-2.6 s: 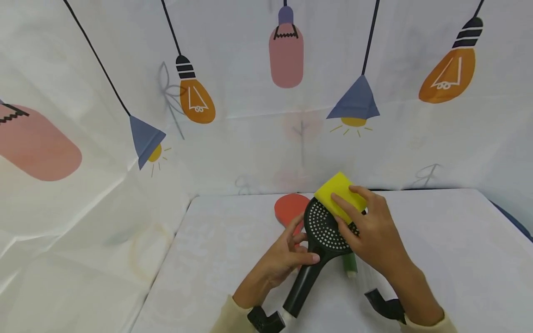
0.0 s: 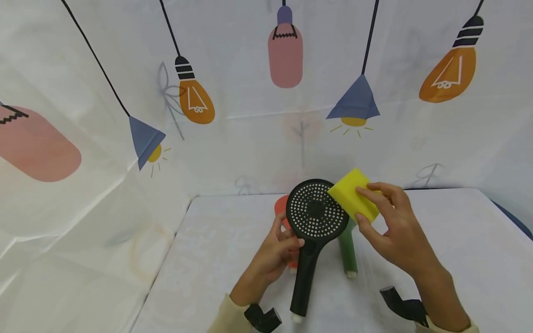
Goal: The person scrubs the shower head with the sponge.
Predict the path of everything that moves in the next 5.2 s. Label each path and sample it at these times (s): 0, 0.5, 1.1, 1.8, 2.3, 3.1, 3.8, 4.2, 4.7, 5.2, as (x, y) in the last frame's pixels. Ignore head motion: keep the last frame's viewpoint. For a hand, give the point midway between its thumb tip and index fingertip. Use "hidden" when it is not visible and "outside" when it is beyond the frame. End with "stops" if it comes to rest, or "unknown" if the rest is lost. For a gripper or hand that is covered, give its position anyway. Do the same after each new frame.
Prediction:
black shower head: (313, 240) (312, 240) (305, 233) (302, 232) (301, 231) (287, 226) (299, 234) (303, 236) (302, 236) (298, 234)
yellow sponge: (355, 196) (345, 201) (320, 217) (309, 230) (308, 252) (320, 312) (334, 207) (327, 205) (326, 207) (314, 216)
left hand: (300, 227) (303, 229) (294, 221) (285, 214) (284, 215) (273, 211) (293, 224) (299, 230) (300, 230) (295, 226)
right hand: (363, 208) (348, 215) (320, 231) (314, 248) (316, 272) (328, 327) (344, 215) (334, 218) (330, 220) (316, 229)

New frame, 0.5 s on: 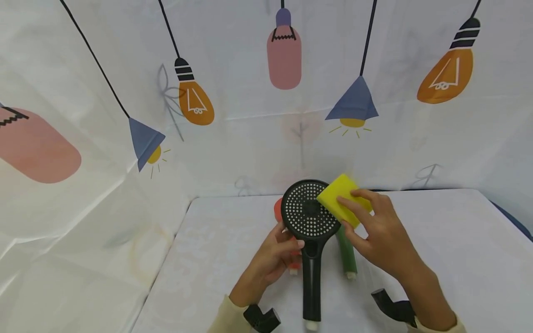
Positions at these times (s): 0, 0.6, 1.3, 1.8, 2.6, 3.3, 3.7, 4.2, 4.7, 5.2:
black shower head: (311, 240) (304, 233) (301, 232) (300, 231) (286, 226) (298, 235) (302, 236) (302, 237) (297, 234) (292, 229)
yellow sponge: (344, 201) (319, 217) (308, 230) (307, 252) (319, 311) (333, 207) (326, 206) (325, 207) (313, 216) (303, 234)
left hand: (303, 230) (293, 221) (284, 214) (283, 215) (273, 211) (293, 224) (298, 231) (299, 231) (294, 226) (286, 222)
right hand: (347, 215) (319, 231) (313, 248) (315, 272) (327, 327) (343, 215) (333, 218) (329, 220) (315, 229) (307, 246)

